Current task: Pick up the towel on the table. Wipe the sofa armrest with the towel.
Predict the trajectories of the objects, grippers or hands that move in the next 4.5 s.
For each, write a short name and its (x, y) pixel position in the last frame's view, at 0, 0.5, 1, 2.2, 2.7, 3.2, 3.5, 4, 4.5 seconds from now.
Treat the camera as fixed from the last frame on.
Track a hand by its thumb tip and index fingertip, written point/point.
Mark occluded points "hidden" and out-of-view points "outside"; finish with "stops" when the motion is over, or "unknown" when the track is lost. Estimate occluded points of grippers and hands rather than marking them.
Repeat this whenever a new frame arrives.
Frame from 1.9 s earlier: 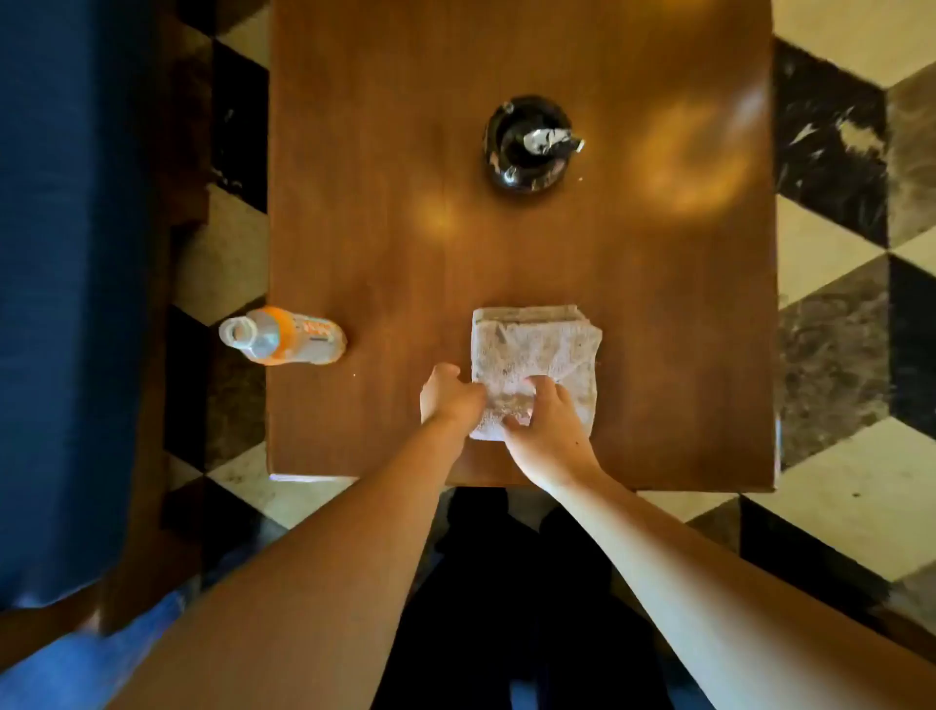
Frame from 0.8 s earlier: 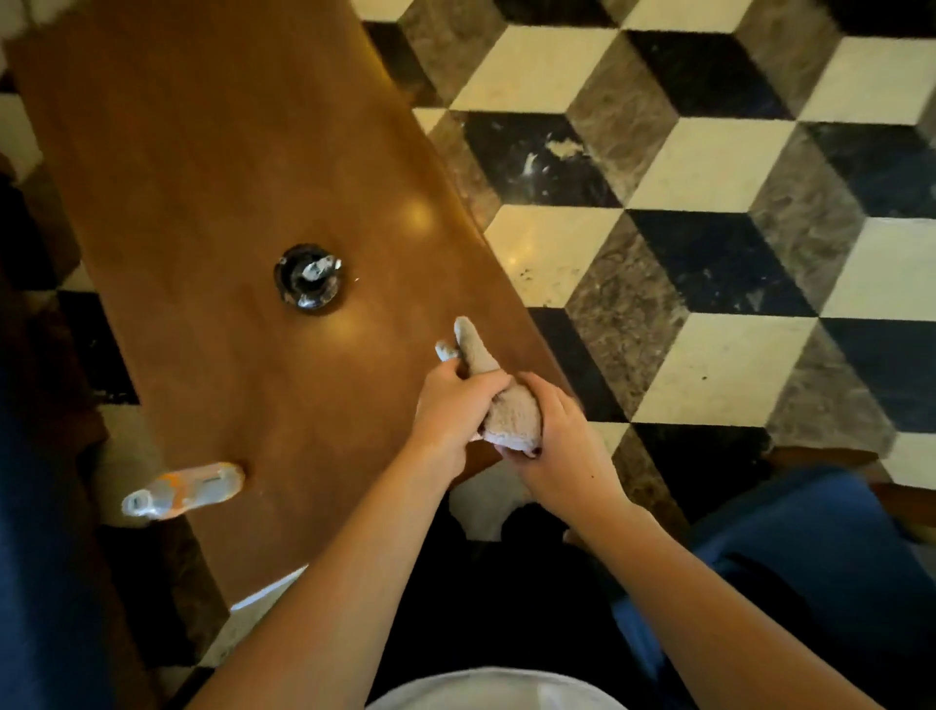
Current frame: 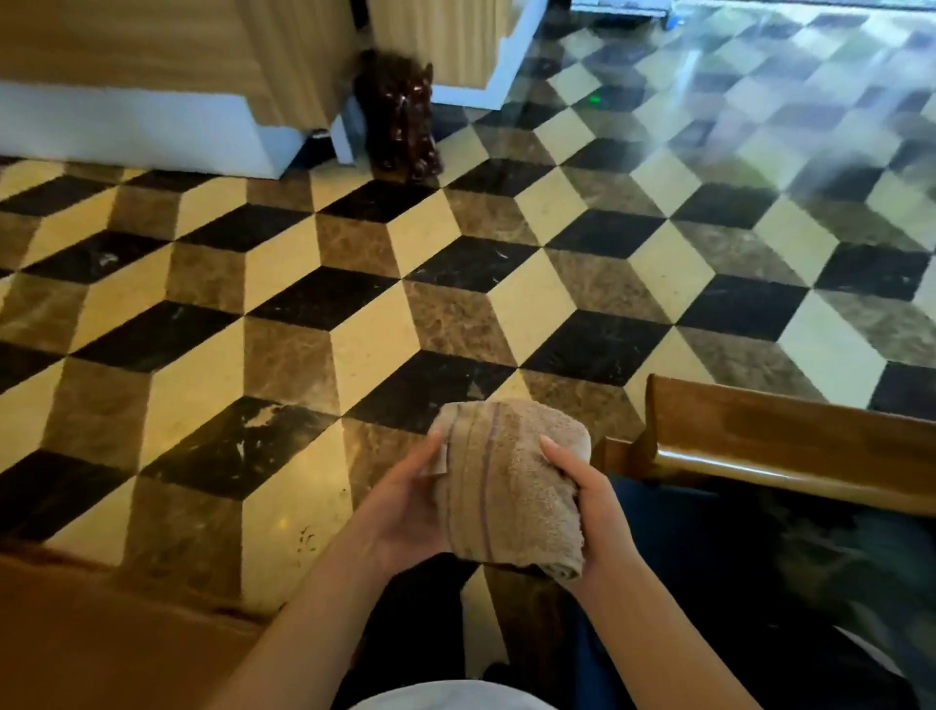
gray-beige towel: (509, 485) (587, 320) (701, 314) (668, 360) (690, 410) (759, 430) (785, 430) (683, 394) (714, 395)
left hand: (453, 438)/(477, 463) (580, 304)/(583, 317) (701, 300)/(692, 312) (767, 365)/(809, 402) (749, 379)/(770, 401) (763, 367)/(774, 399) (775, 363)/(787, 390) (757, 373)/(768, 399) (793, 390)/(789, 408)
right hand: (533, 452)/(526, 447) (626, 314)/(609, 323) (727, 318)/(701, 329) (681, 361)/(655, 373) (698, 396)/(671, 422) (791, 430)/(787, 459) (780, 398)/(809, 428) (705, 403)/(683, 412) (698, 375)/(730, 389)

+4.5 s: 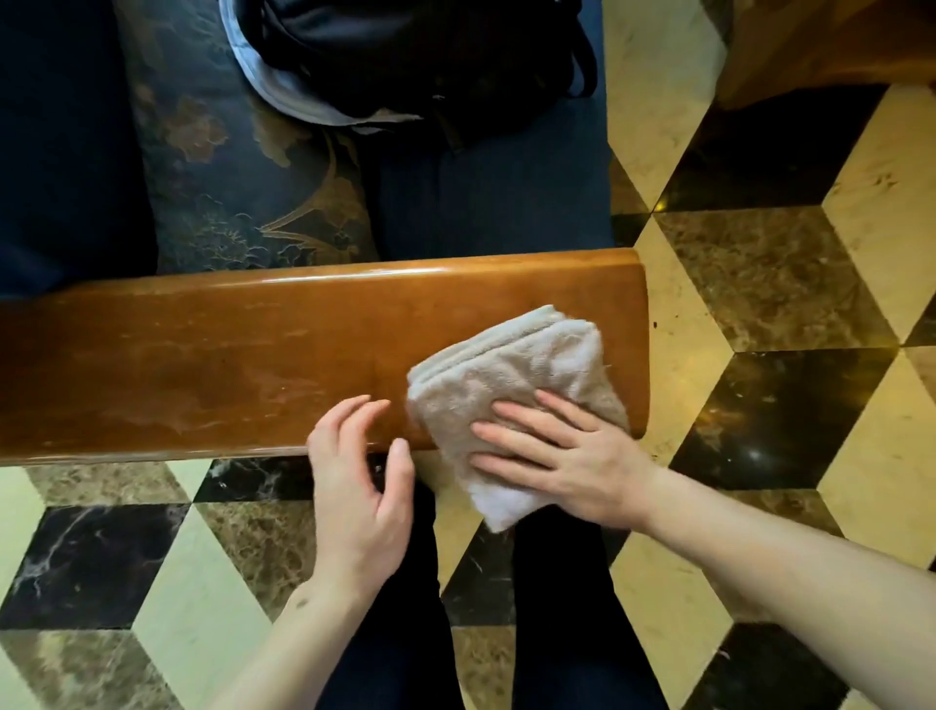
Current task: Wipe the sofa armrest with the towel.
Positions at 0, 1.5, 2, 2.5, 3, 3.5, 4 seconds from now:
gray-beige towel: (516, 410) (102, 350) (56, 388) (383, 334) (219, 370) (411, 377) (545, 344)
left hand: (392, 434)/(388, 404) outside (22, 494)/outside (370, 443)/(372, 372) (118, 474)/(98, 421) (187, 404)/(157, 362) (341, 373)/(256, 312)
right hand: (536, 458)/(482, 434) (42, 424)/(25, 337) (72, 471)/(35, 443) (377, 427)/(354, 367) (177, 457)/(150, 385) (403, 462)/(359, 406) (463, 384)/(503, 312)

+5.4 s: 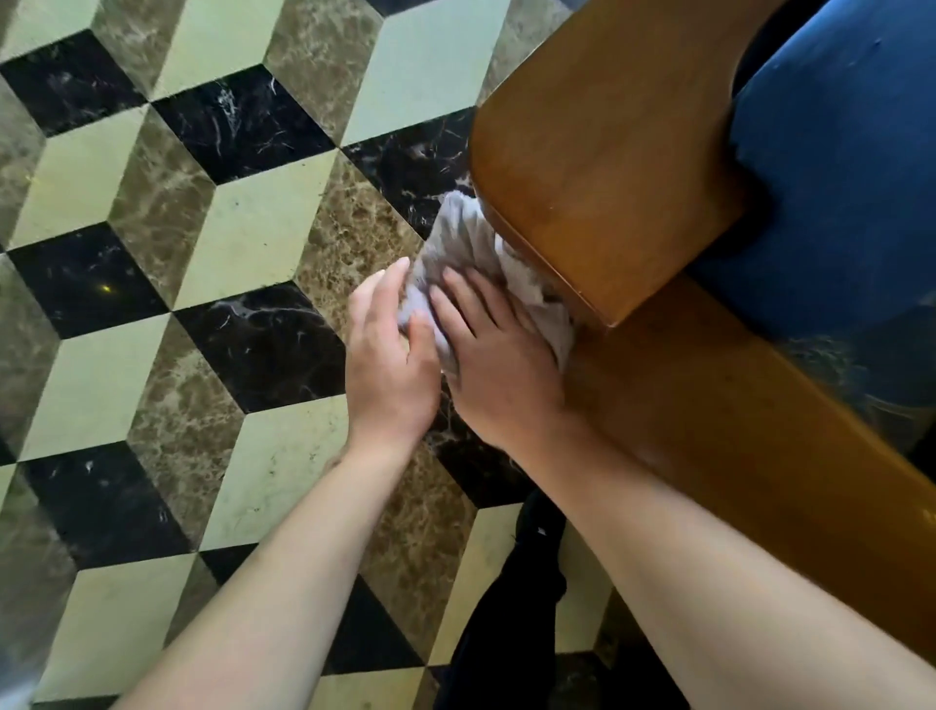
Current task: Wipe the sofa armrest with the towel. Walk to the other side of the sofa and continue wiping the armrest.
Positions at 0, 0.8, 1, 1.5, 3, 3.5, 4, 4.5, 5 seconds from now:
gray-beige towel: (483, 285) (547, 347) (668, 381) outside (766, 479) (685, 531) outside outside outside
left hand: (414, 306)/(405, 262) (481, 368)/(486, 349) (601, 436)/(602, 376) (919, 697)/(917, 619) (586, 453)/(583, 453) (573, 540)/(626, 525) outside/(546, 675) outside unknown
right hand: (451, 347)/(442, 291) (517, 423)/(485, 364) (643, 454)/(622, 385) outside/(934, 643) (652, 513)/(698, 440) (896, 539)/(803, 489) unknown

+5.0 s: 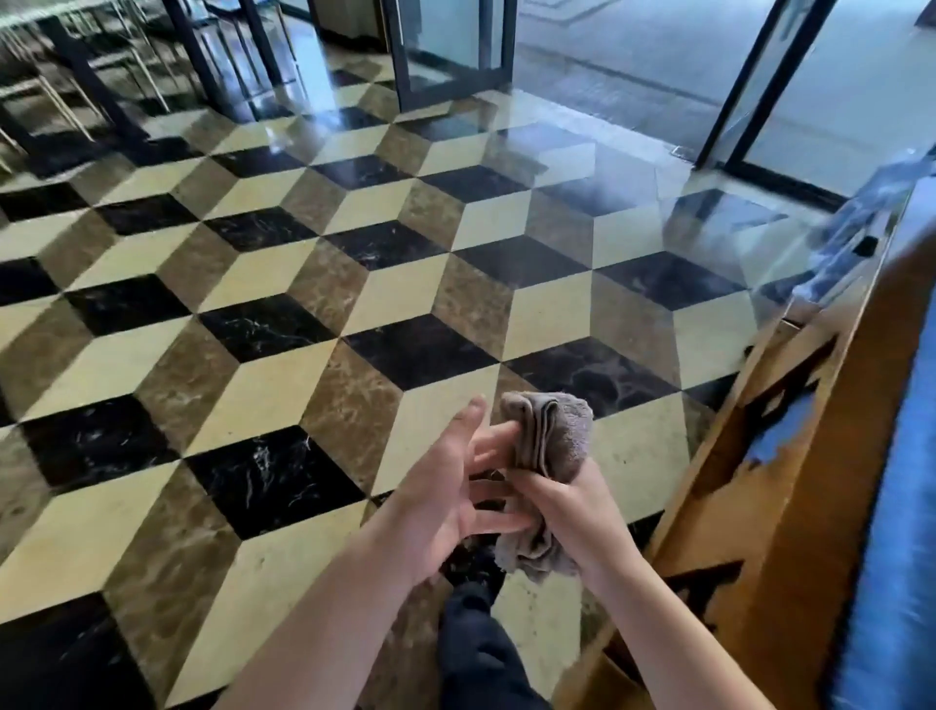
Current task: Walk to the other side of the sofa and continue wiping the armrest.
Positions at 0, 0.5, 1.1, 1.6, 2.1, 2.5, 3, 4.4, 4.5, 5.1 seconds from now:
gray-beige towel: (544, 476) (591, 253) (739, 98) (895, 46) outside outside outside outside outside outside
left hand: (483, 399)/(527, 430) (614, 225)/(615, 220) (757, 73)/(766, 83) (889, 30)/(894, 27) outside outside outside outside outside outside
right hand: (513, 475)/(504, 450) (590, 216)/(580, 223) (739, 85)/(728, 91) (928, 45)/(906, 68) outside outside outside outside outside outside

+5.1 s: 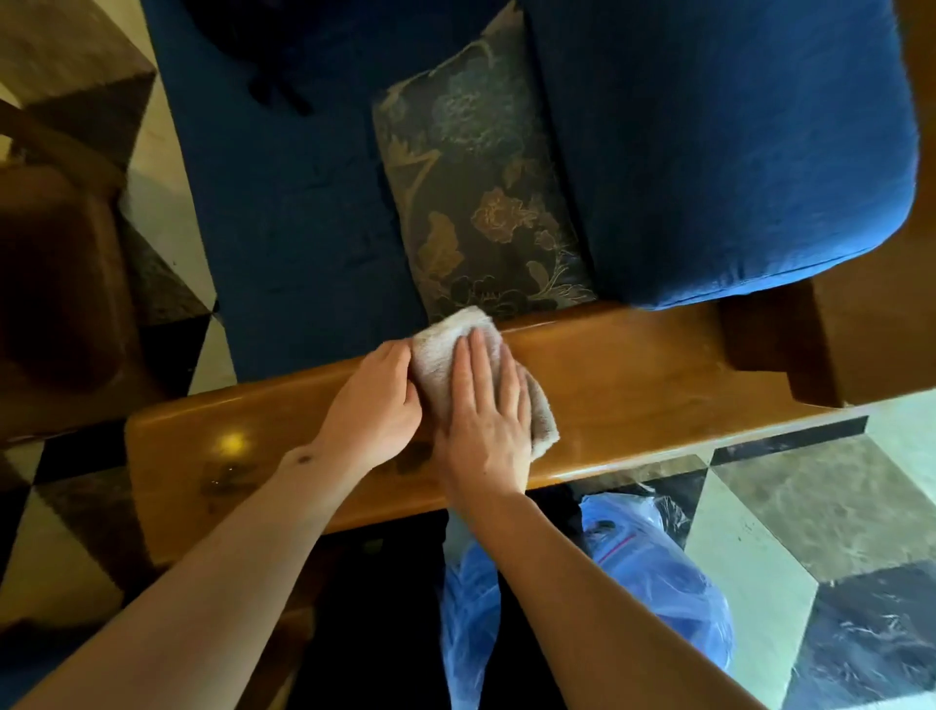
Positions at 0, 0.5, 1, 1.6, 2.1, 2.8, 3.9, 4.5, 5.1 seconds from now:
gray-beige towel: (480, 384) (695, 379) (476, 422) (312, 451) (173, 471) (231, 518) (446, 415) (400, 416) (384, 421)
left hand: (415, 368)/(416, 335) (406, 375)/(423, 331) (265, 434)/(280, 401) (84, 505)/(86, 486) (80, 519)/(106, 501) (108, 522)/(135, 496) (360, 396)/(385, 407) (378, 440)/(400, 405) (368, 457)/(387, 409)
right hand: (445, 405)/(475, 338) (674, 390)/(721, 350) (435, 430)/(486, 385) (282, 465)/(314, 411) (144, 505)/(160, 437) (241, 532)/(210, 548) (448, 412)/(418, 398) (409, 410)/(398, 393) (410, 427)/(391, 396)

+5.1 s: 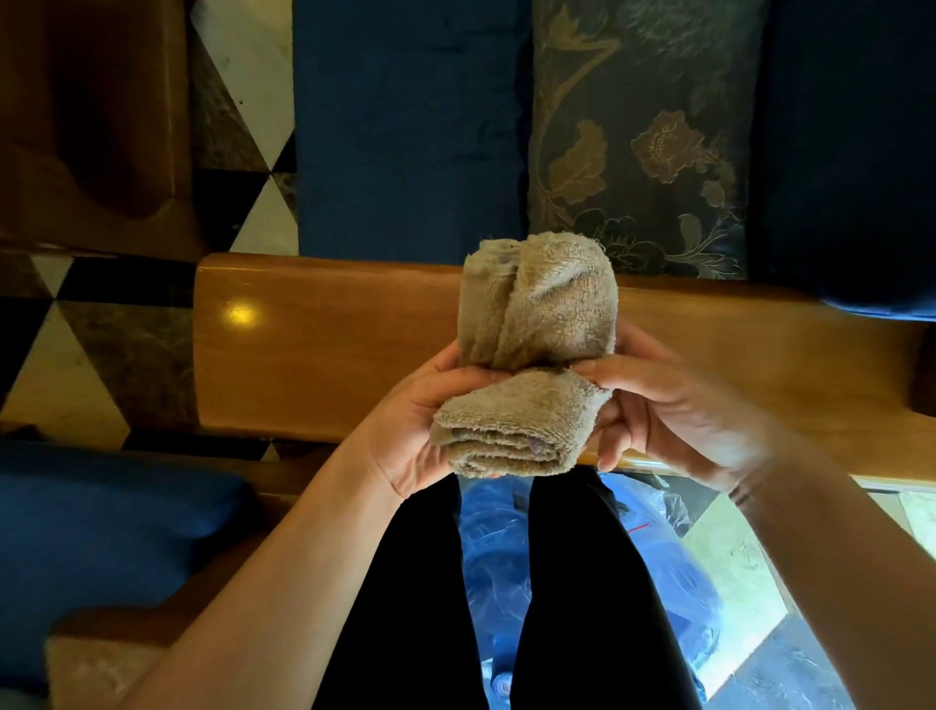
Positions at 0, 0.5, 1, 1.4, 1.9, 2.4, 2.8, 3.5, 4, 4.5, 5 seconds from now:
gray-beige towel: (529, 356) (547, 426) (671, 449) (830, 424) (329, 303) (349, 400) (775, 436) (708, 425) (218, 410) (407, 333) (187, 300)
left hand: (502, 392)/(523, 341) (545, 327)/(563, 369) (685, 463)/(679, 385) (567, 356)/(572, 336) (192, 318)/(167, 289) (258, 369)/(243, 330) (555, 414)/(533, 350) (437, 437)/(407, 371) (158, 409)/(173, 378) (185, 387)/(212, 372) (132, 404)/(191, 386)
right hand: (575, 374)/(545, 329) (594, 409)/(543, 375) (673, 440)/(639, 410) (780, 443)/(898, 430) (303, 333)/(321, 271) (370, 443)/(322, 381) (745, 473)/(782, 399) (654, 444)/(739, 415) (220, 462)/(190, 381) (377, 356)/(429, 305) (197, 342)/(171, 274)

